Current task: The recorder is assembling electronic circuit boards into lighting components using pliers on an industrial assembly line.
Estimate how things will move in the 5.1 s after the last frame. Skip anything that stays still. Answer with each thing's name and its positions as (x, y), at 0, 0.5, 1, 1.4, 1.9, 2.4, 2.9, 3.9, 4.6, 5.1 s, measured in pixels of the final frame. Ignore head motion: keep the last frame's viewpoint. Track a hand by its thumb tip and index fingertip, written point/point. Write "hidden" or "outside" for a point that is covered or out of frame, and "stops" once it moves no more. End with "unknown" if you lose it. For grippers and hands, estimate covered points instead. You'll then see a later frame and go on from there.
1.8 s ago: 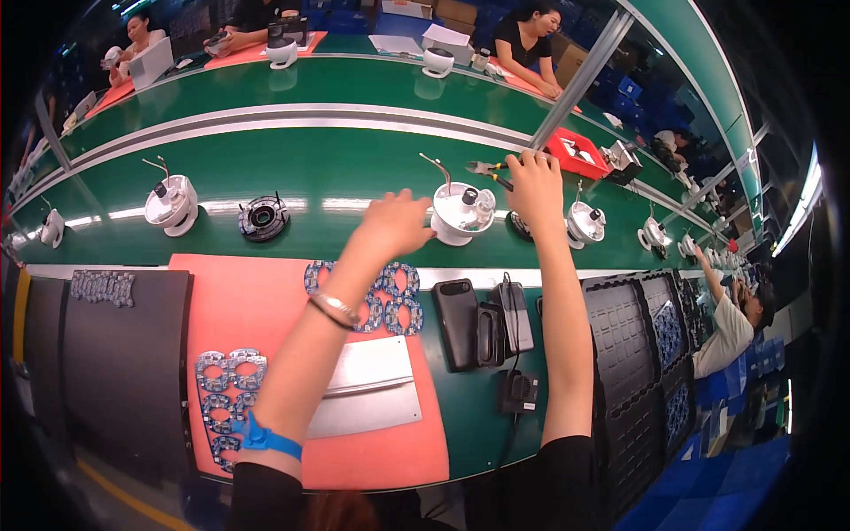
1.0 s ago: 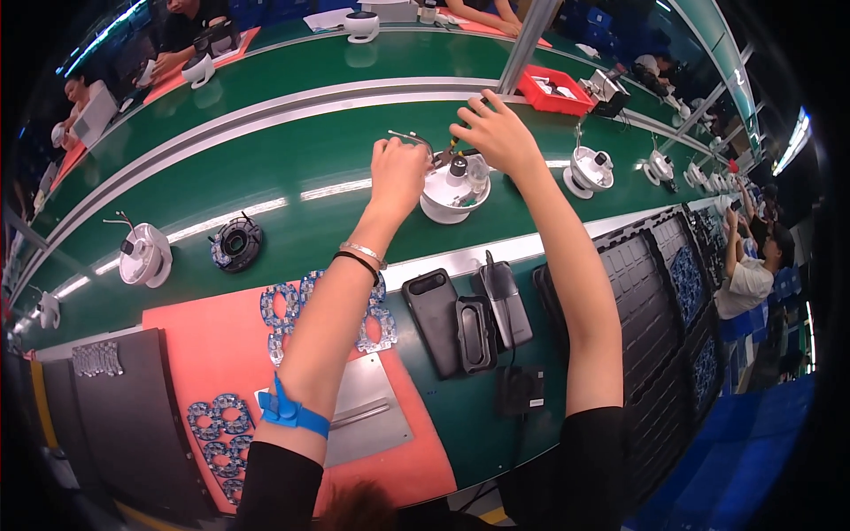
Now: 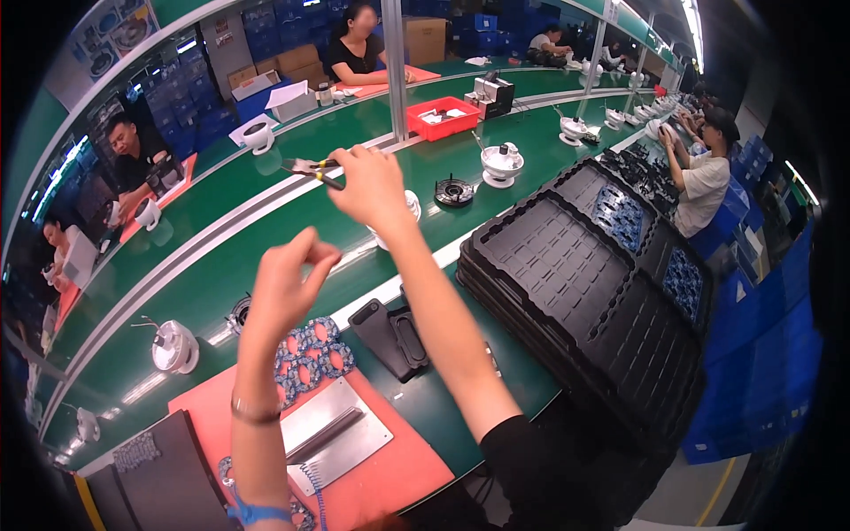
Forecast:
black and yellow cutting pliers: (319, 170) (258, 301) (315, 268) (296, 267) (292, 274) (321, 262) (387, 246) (259, 255) (272, 252) (250, 218)
left hand: (328, 260)/(316, 259) outside outside outside outside outside (206, 523)/(197, 510) (232, 288)/(233, 294) (249, 270)/(248, 278) (165, 302)/(164, 308)
right hand: (333, 185)/(334, 161) (246, 314)/(246, 288) (300, 239)/(294, 235) (269, 240)/(263, 238) (264, 249)/(258, 243) (314, 249)/(310, 247) (358, 254)/(360, 240) (272, 245)/(258, 243) (279, 242)/(273, 243) (254, 235)/(252, 210)

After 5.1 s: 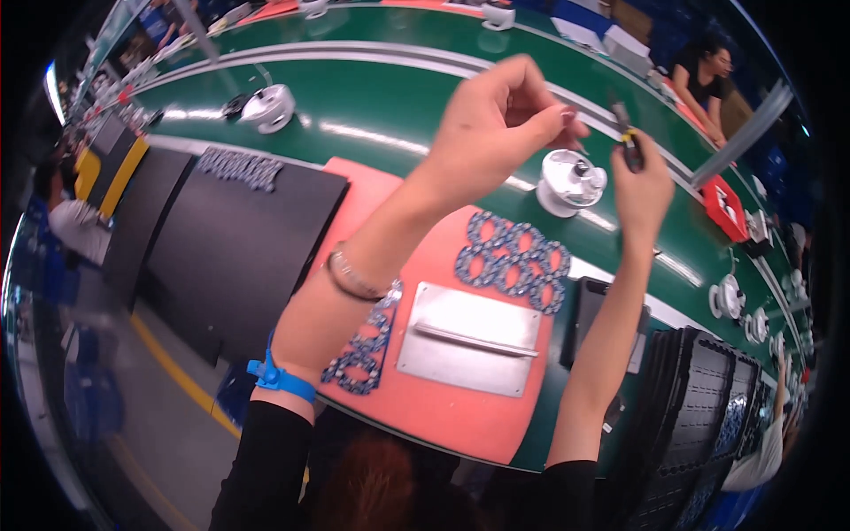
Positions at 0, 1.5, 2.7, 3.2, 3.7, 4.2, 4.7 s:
black and yellow cutting pliers: (627, 137) (654, 228) (580, 192) (602, 205) (590, 208) (650, 233) (652, 234)
left hand: (560, 115)/(548, 116) (315, 322)/(312, 316) (303, 304)/(299, 304) (204, 341)/(197, 337) (195, 323)/(195, 308) (327, 313)/(324, 304) (333, 307)/(329, 305)
right hand: (618, 150)/(632, 133) (619, 217)/(633, 195) (567, 219)/(602, 199) (584, 231)/(621, 212) (577, 219)/(605, 195) (618, 229)/(632, 202) (619, 227)/(633, 201)

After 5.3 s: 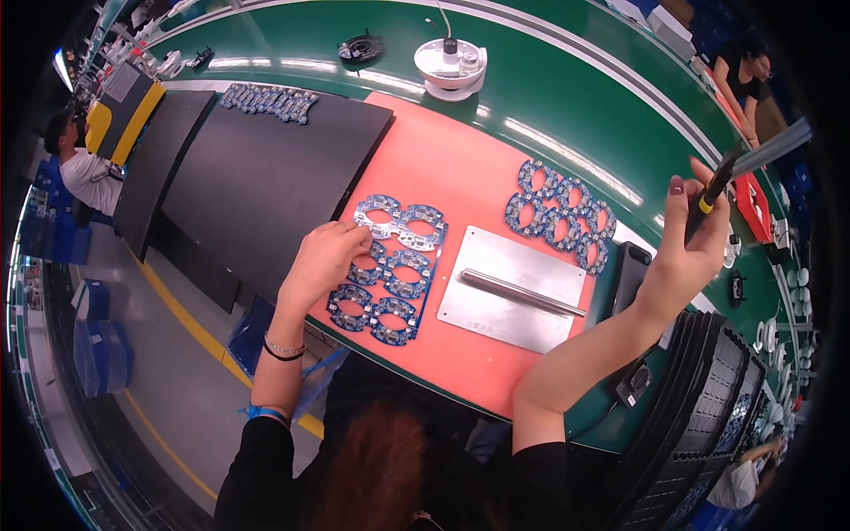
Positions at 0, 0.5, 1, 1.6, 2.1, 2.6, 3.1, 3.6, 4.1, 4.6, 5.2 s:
black and yellow cutting pliers: (708, 199) (698, 194) (690, 199) (703, 207) (694, 203) (689, 202) (688, 194) (693, 191) (717, 114) (647, 118) (636, 133)
left hand: (365, 243)/(361, 243) (296, 275)/(294, 274) (359, 287)/(353, 279) (375, 261)/(374, 258) (353, 273)/(350, 267) (348, 271)/(359, 263) (348, 271)/(357, 264) (241, 345)/(239, 335) (474, 46)/(437, 56) (601, 134)/(602, 119) (612, 132)/(611, 134)
right hand: (678, 186)/(693, 163) (667, 182)/(683, 154) (661, 182)/(682, 155) (677, 191)/(692, 166) (670, 190)/(686, 162) (666, 190)/(681, 161) (667, 185)/(681, 158) (671, 183)/(690, 169) (709, 126)/(723, 109) (665, 126)/(662, 110) (654, 129)/(647, 122)

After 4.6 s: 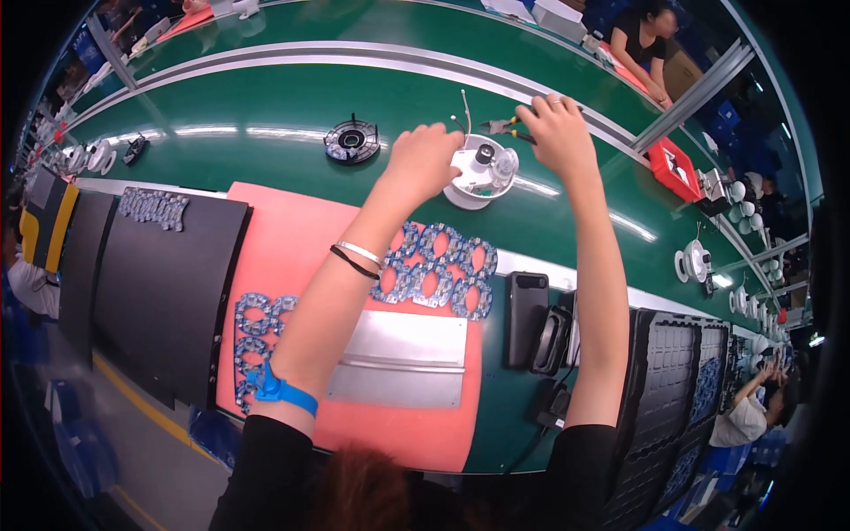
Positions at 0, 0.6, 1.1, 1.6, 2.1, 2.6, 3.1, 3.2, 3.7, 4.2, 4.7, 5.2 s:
black and yellow cutting pliers: (511, 127) (505, 146) (540, 112) (474, 313) (455, 284) (522, 254) (527, 258) (530, 261) (538, 263) (521, 264) (520, 259) (525, 266)
left hand: (456, 165)/(454, 148) (474, 155)/(474, 158) (481, 140)/(476, 132) (260, 470)/(256, 468) (269, 438)/(262, 423) (297, 398)/(292, 390) (294, 396)/(287, 392) (294, 398)/(287, 394) (306, 405)/(308, 399) (302, 401)/(303, 398) (299, 399)/(304, 400) (269, 412)/(270, 406)
right hand: (534, 129)/(527, 113) (524, 135)/(514, 130) (562, 125)/(557, 97) (471, 304)/(476, 266) (425, 279)/(438, 242) (493, 249)/(514, 209) (500, 249)/(519, 212) (503, 250)/(523, 214) (510, 253)/(532, 217) (480, 250)/(508, 216) (493, 252)/(512, 209) (497, 255)/(516, 216)

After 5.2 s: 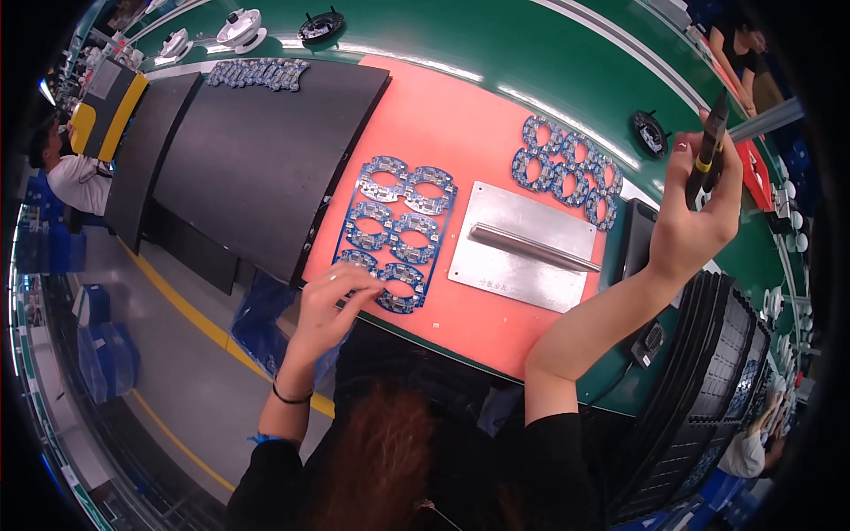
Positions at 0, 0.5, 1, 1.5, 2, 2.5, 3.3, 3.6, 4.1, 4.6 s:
black and yellow cutting pliers: (708, 155) (686, 136) (687, 140) (659, 128) (664, 126) (662, 124) (660, 121) (654, 121) (641, 120) (633, 113)
left hand: (374, 289)/(379, 282) (382, 346)/(380, 329) (397, 341)/(390, 335) (413, 308)/(413, 297) (413, 297)/(410, 290) (390, 307)/(395, 299) (307, 323)/(305, 310) (378, 289)/(379, 276) (377, 284)/(378, 278) (379, 295)/(379, 286)
right hand: (688, 142)/(706, 115) (664, 123)/(686, 99) (657, 134)/(684, 104) (631, 127)/(656, 89) (633, 126)/(659, 88) unknown

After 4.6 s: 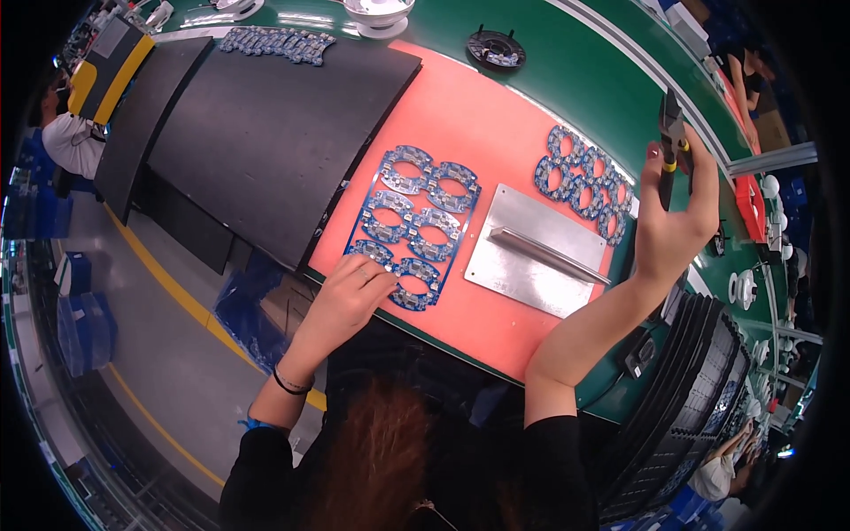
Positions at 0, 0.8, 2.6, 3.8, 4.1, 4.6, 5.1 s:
black and yellow cutting pliers: (673, 151) (670, 147) (685, 163) (691, 166) (689, 165) (691, 167) (683, 158)
left hand: (391, 290)/(392, 281) (320, 301)/(319, 289) (380, 278)/(380, 271) (361, 258)/(361, 252) (359, 262)/(359, 255) (370, 256)/(367, 253) (299, 292)/(297, 283)
right hand: (655, 154)/(677, 121) (653, 150)/(675, 122) (666, 162)/(690, 134) (670, 169)/(693, 142) (669, 164)/(691, 138) (669, 165)/(692, 139) (666, 161)/(687, 134)

